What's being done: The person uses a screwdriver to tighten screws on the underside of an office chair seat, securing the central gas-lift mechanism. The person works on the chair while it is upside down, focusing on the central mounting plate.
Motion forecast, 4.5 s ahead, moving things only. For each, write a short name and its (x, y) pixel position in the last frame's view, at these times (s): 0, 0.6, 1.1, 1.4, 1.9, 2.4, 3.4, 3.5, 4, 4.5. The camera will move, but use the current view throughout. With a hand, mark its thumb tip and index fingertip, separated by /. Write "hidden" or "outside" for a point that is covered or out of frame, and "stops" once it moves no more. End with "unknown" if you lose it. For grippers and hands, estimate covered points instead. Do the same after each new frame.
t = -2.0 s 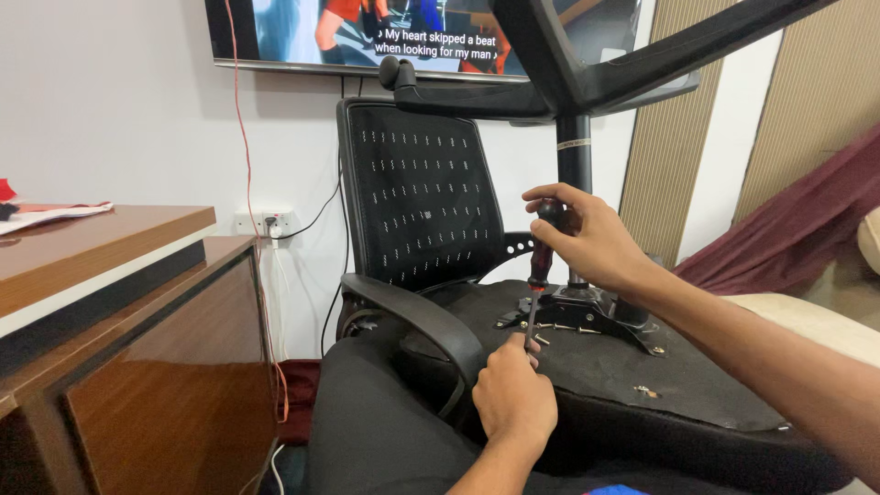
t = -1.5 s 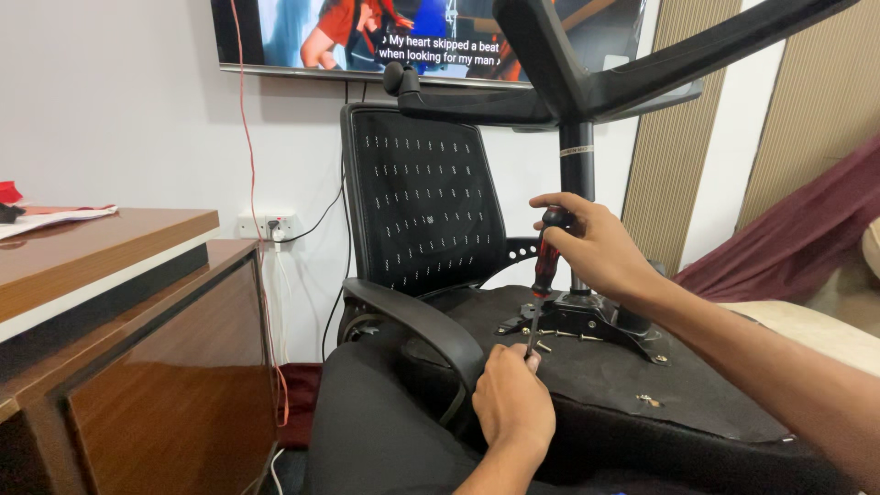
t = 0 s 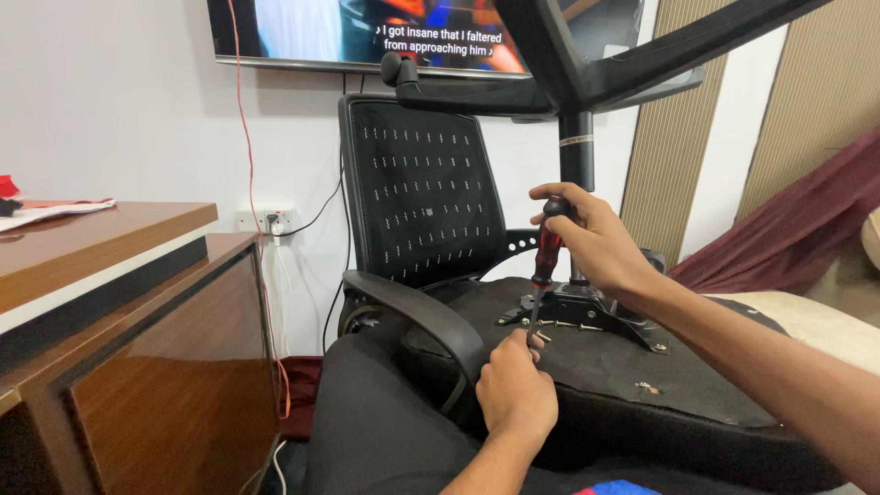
left hand: (530, 371)/(536, 350) (529, 348)/(529, 358) (526, 362)/(533, 344) (530, 352)/(525, 341) (527, 358)/(530, 348) (531, 351)/(528, 348) (525, 360)/(535, 349) (526, 364)/(533, 347) (531, 370)/(536, 349) (527, 349)/(526, 351)
right hand: (552, 223)/(533, 199) (538, 224)/(529, 198) (535, 224)/(529, 200) (546, 222)/(530, 193) (542, 229)/(536, 194) (538, 232)/(536, 204) (542, 228)/(535, 203) (553, 223)/(535, 199) (537, 223)/(528, 199) (546, 223)/(529, 196)

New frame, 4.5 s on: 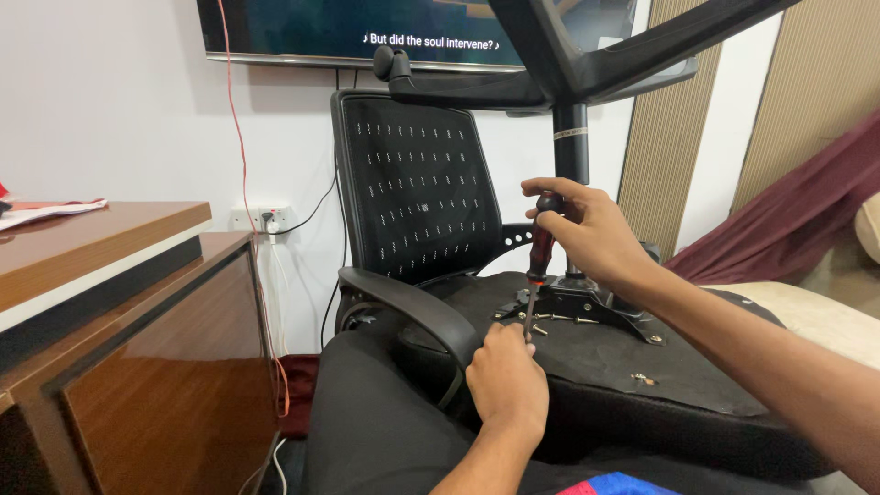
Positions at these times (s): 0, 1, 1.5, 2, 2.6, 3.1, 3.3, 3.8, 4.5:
left hand: (524, 345)/(523, 346) (531, 348)/(526, 342) (523, 348)/(526, 338) (527, 368)/(528, 335) (522, 350)/(526, 341) (525, 360)/(526, 338) (529, 348)/(526, 344) (522, 364)/(527, 341) (530, 351)/(524, 346)

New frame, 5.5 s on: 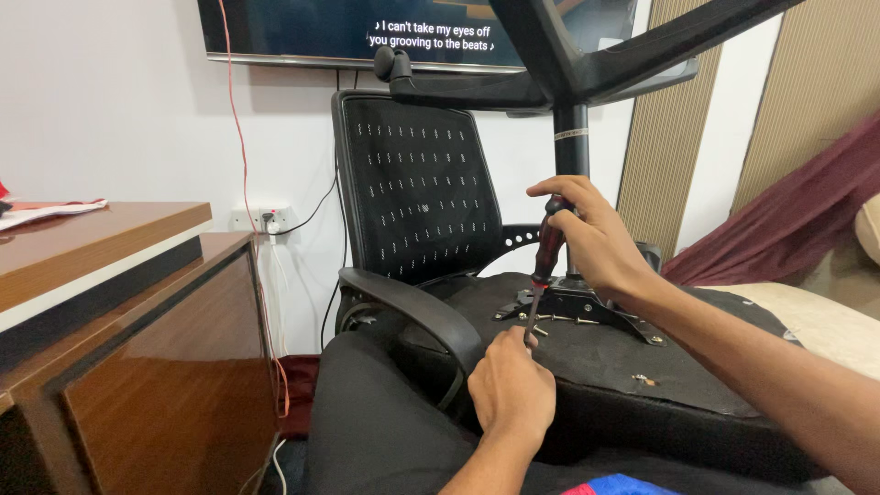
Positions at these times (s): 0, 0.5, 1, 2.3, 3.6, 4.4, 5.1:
right hand: (552, 218)/(527, 195) (541, 223)/(535, 199) (545, 221)/(529, 189) (545, 229)/(547, 208) (550, 226)/(542, 200) (548, 226)/(539, 198) (542, 226)/(526, 199)

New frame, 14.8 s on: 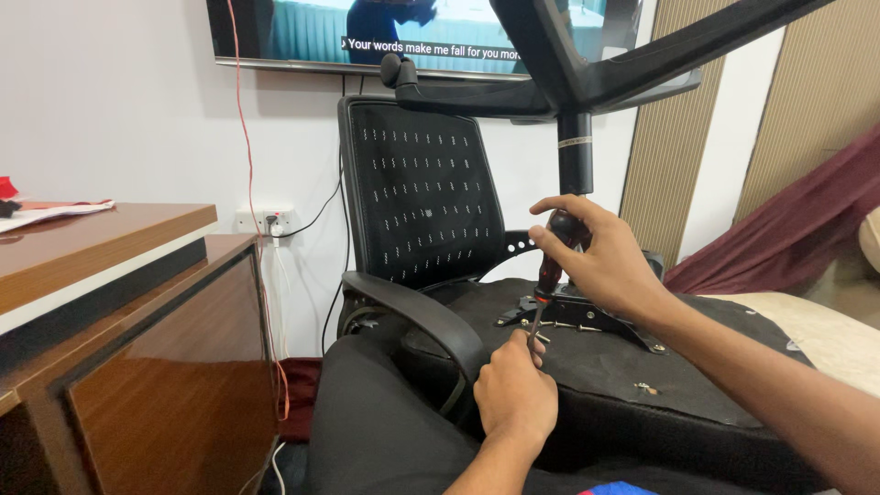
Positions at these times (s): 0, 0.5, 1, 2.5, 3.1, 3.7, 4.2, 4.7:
left hand: (529, 371)/(537, 355) (534, 358)/(525, 356) (526, 356)/(527, 350) (533, 357)/(524, 359) (522, 372)/(528, 348) (528, 353)/(520, 355) (525, 357)/(528, 351) (527, 373)/(534, 348)
right hand: (537, 237)/(536, 215) (550, 232)/(533, 203) (537, 234)/(534, 209) (545, 232)/(531, 203) (545, 237)/(536, 210) (537, 242)/(536, 219) (545, 238)/(545, 212) (558, 235)/(538, 203)

